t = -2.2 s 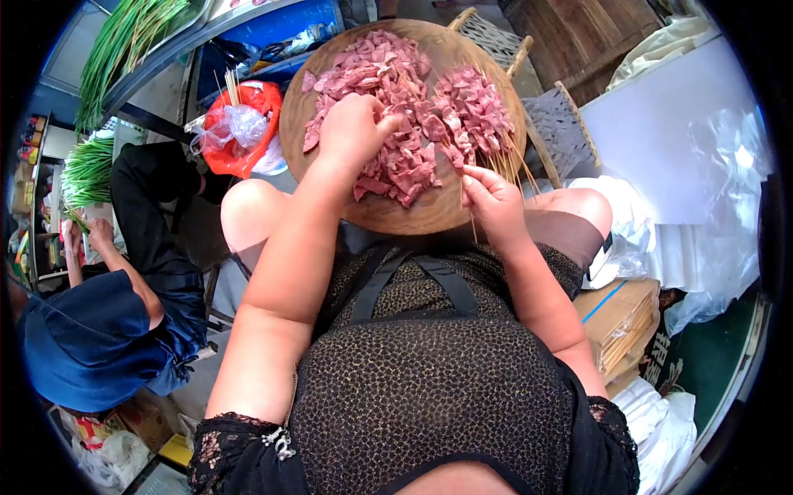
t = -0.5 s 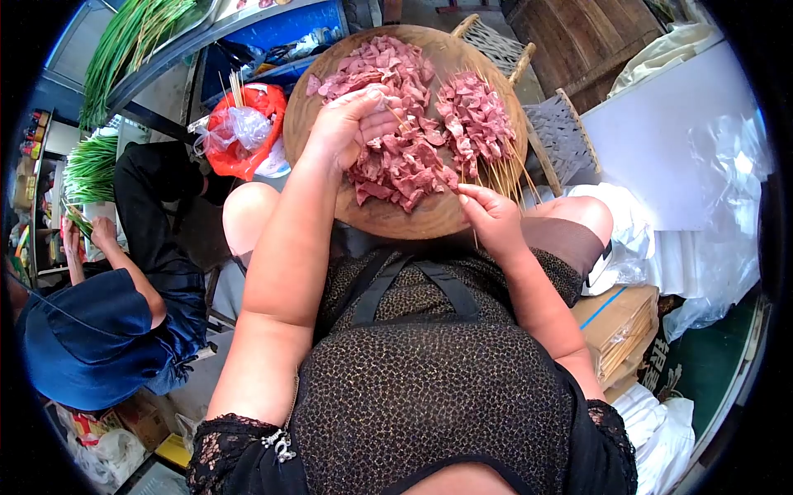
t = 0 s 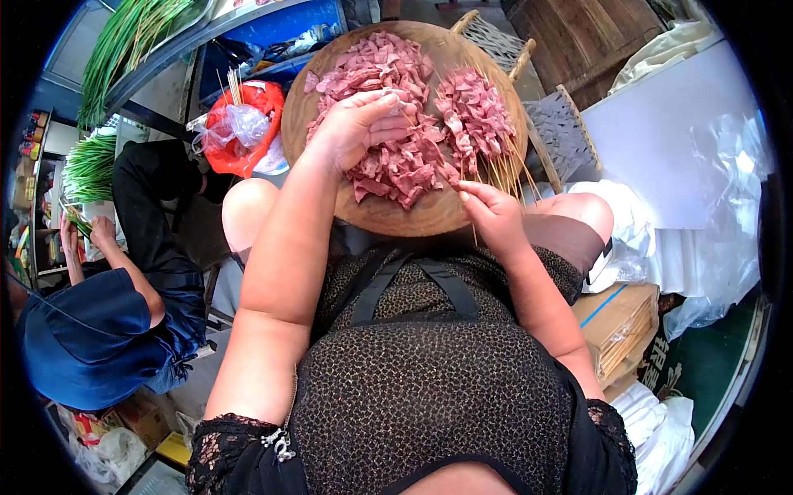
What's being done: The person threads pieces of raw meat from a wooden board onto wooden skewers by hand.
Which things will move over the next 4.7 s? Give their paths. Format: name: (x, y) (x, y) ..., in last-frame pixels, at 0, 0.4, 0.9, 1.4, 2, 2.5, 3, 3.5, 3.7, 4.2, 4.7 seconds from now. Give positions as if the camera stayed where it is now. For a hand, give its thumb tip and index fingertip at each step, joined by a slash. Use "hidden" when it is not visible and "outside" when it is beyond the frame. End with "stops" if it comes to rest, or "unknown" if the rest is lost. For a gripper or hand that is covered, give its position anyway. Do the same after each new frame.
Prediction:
wooden skewer with meat: (431, 152) (430, 149) (446, 134) (451, 144) (437, 150) (426, 155) (434, 153) (423, 144) (411, 134) (390, 150) (386, 145)
piece of raw meat: (398, 103) (409, 111) (427, 110) (432, 118) hidden hidden hidden hidden hidden hidden hidden
piece of raw meat: hidden hidden hidden (377, 117) (373, 89) (370, 87) (390, 95) (395, 99) (393, 91) hidden hidden
left hand: (394, 96)/(404, 96) (405, 105)/(413, 104) (361, 74)/(368, 71) (378, 122)/(372, 115) (370, 87)/(379, 83) (366, 85)/(375, 82) (381, 90)/(389, 89) (389, 91)/(397, 90) (382, 84)/(399, 81) (363, 84)/(376, 90) (362, 80)/(383, 86)
right hand: (464, 197)/(458, 184) (457, 186)/(447, 178) (466, 169)/(457, 160) (472, 184)/(463, 177) unknown

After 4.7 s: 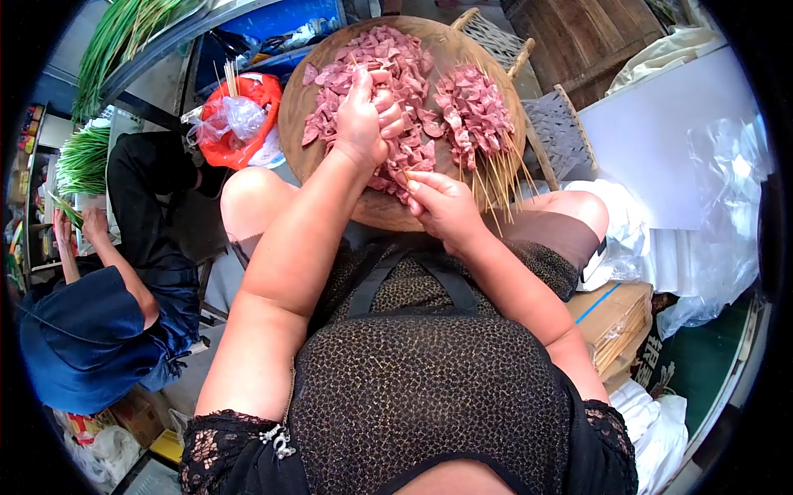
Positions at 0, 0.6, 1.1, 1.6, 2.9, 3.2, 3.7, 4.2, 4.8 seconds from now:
wooden skewer with meat: (388, 139) (473, 135) hidden hidden hidden hidden hidden hidden hidden
bundle of wooden skewers: hidden hidden hidden hidden (635, 357) (666, 349) (550, 141) (442, 119) (446, 126)
piece of raw meat: hidden hidden hidden hidden (411, 127) (408, 109) (378, 86) (372, 79) (372, 78)
left hand: (365, 73)/(386, 79) (385, 76)/(385, 65) (418, 94)/(419, 81) (417, 97)/(419, 83) (407, 130)/(411, 121) (408, 109)/(407, 101) (374, 79)/(381, 76) (368, 71)/(372, 71) (370, 79)/(366, 72)
right hand: (412, 183)/(403, 176) (503, 180)/(497, 162) (633, 184)/(635, 176) (636, 341)/(635, 344) (633, 379)/(632, 385) (671, 381)/(670, 382) (546, 218)/(547, 202) (449, 181)/(454, 188) (449, 193)/(443, 179)

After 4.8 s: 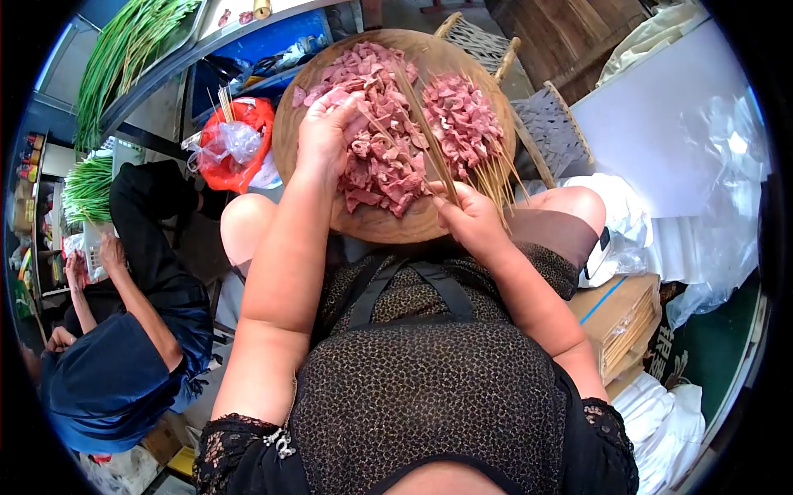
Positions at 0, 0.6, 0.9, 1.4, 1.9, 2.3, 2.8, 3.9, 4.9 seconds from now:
bundle of wooden skewers: (429, 139) (432, 137) (437, 135) (445, 138) (448, 139) (451, 139) (456, 141) (458, 141) (473, 141)
single wooden skewer: (401, 155) (402, 156) (408, 155) (420, 159) (422, 162) (424, 164) (423, 163) (424, 165) (433, 155)
piece of raw meat: (353, 98) (345, 97) (354, 99) (366, 107) (378, 109) (382, 108) (387, 106) (399, 116) (433, 158)
left hand: (352, 100)/(348, 93) (349, 100)/(345, 93) (355, 101)/(352, 94) (370, 107)/(369, 100) (371, 104)/(377, 101) (372, 103)/(381, 100) (379, 101)/(389, 98) (393, 110)/(407, 110) (357, 160)/(368, 146)
right hand: (436, 204)/(430, 191) (440, 205)/(430, 191) (444, 203)/(433, 189) (454, 203)/(444, 186) (453, 205)/(444, 189) (451, 207)/(443, 189) (449, 209)/(441, 191) (449, 208)/(441, 190) (454, 197)/(448, 181)

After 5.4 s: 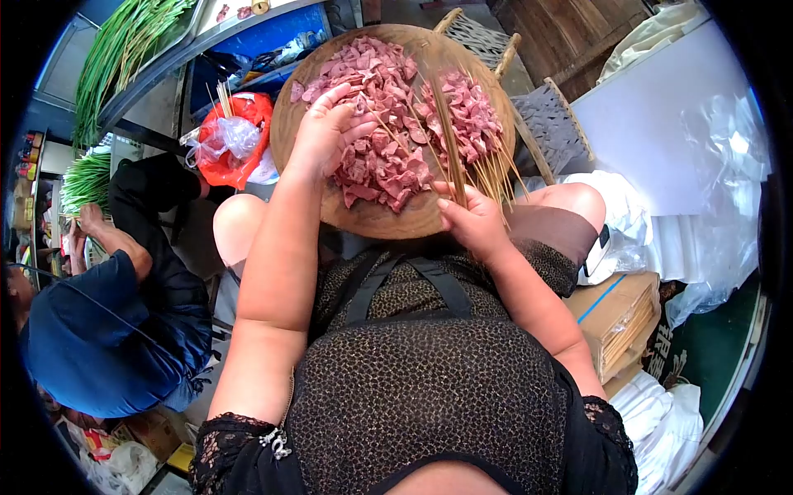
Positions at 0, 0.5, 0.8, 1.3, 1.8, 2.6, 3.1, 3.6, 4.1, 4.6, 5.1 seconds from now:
bundle of wooden skewers: (449, 136) (443, 135) (449, 135) (453, 136) (453, 133) (463, 121) (441, 125) (443, 116) (508, 106) (446, 125) (436, 130)
single wooden skewer: (408, 155) (406, 155) (408, 154) (417, 156) (417, 154) (426, 142) (425, 135) (427, 133) (478, 131) (423, 147) (413, 150)
piece of raw meat: (353, 95) (350, 96) (357, 95) (370, 96) (377, 94) (420, 119) hidden hidden hidden hidden hidden
piece of raw meat: hidden hidden hidden hidden hidden hidden hidden hidden (425, 172) (355, 102) (349, 100)
left hand: (352, 104)/(354, 92) (348, 92)/(362, 90) (349, 90)/(362, 88) (361, 93)/(371, 87) (364, 90)/(380, 86) (412, 114)/(424, 113) (409, 106)/(415, 101) (421, 108)/(425, 108) (429, 158)/(411, 159) (349, 98)/(357, 99) (342, 96)/(350, 95)
right hand: (441, 203)/(434, 187) (440, 204)/(432, 189) (442, 202)/(435, 186) (451, 203)/(443, 186) (448, 200)/(441, 182) (455, 183)/(444, 168) (454, 184)/(442, 170) (457, 174)/(446, 163) (492, 156)/(482, 143) (463, 183)/(450, 171) (456, 188)/(444, 175)

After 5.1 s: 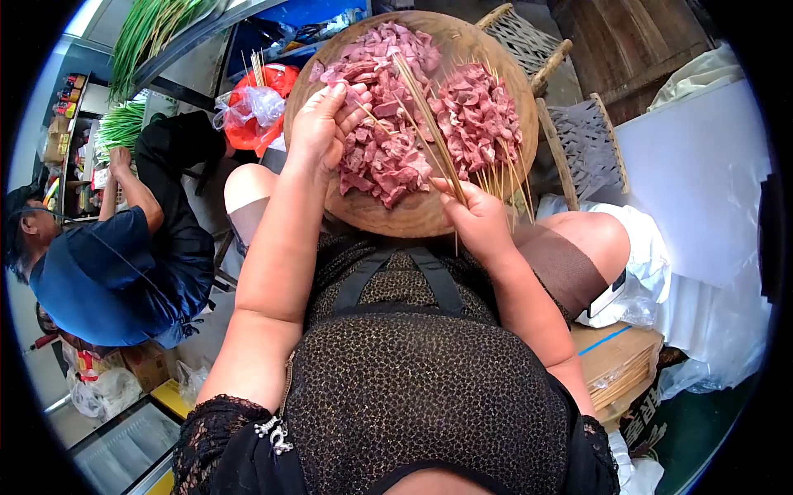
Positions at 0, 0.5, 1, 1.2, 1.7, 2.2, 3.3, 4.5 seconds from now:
bundle of wooden skewers: (434, 132) (434, 132) (451, 123) (508, 114) (508, 123) (455, 130) (450, 131) (476, 125)
single wooden skewer: (405, 150) (408, 148) (413, 138) (460, 124) (465, 132) (418, 145) (416, 146) (443, 141)
piece of raw meat: (347, 90) (357, 95) (390, 104) hidden hidden hidden hidden hidden
piece of raw meat: hidden hidden hidden hidden (430, 110) (358, 83) (365, 80) (420, 101)
left hand: (338, 86)/(350, 85) (347, 88)/(360, 88) (390, 98)/(398, 96) (423, 110)/(426, 110) (420, 114)/(422, 109) (346, 77)/(364, 78) (354, 77)/(371, 74) (407, 93)/(422, 86)
right hand: (443, 198)/(434, 182) (443, 197)/(436, 179) (448, 190)/(440, 173) (472, 176)/(468, 156) (477, 179)/(472, 161) (453, 198)/(446, 180) (451, 199)/(444, 181) (461, 193)/(451, 181)

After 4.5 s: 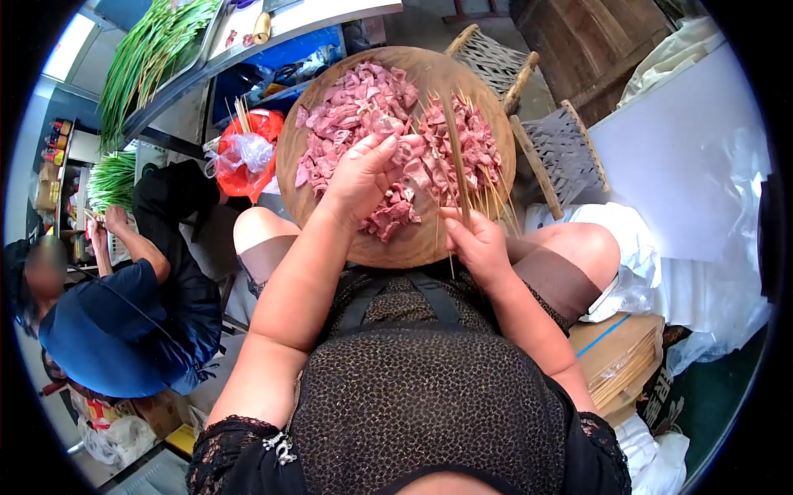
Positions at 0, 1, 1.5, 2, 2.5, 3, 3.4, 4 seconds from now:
bundle of wooden skewers: (457, 158) (491, 162) (487, 163) (488, 167) (532, 226) (418, 170) (412, 166) (419, 170)
single wooden skewer: (429, 177) (458, 166) (458, 163) (459, 175) hidden hidden hidden hidden
single wooden skewer: hidden hidden hidden hidden hidden (389, 198) (375, 184) (380, 186)
piece of raw meat: hidden hidden hidden (361, 147) (337, 136) (341, 130) (326, 122) (329, 124)
left hand: (392, 138)/(404, 129) (409, 146)/(408, 118) (391, 149)/(392, 145) (360, 163)/(369, 151) (335, 137)/(352, 134) (330, 131)/(348, 126) (318, 124)/(335, 117) (319, 123)/(334, 118)
right hand: (450, 223)/(440, 213) (479, 212)/(474, 193) (479, 213)/(475, 196) (481, 217)/(479, 204) (499, 274)/(492, 265) (422, 233)/(418, 230) (411, 227)/(408, 215) (416, 233)/(412, 220)

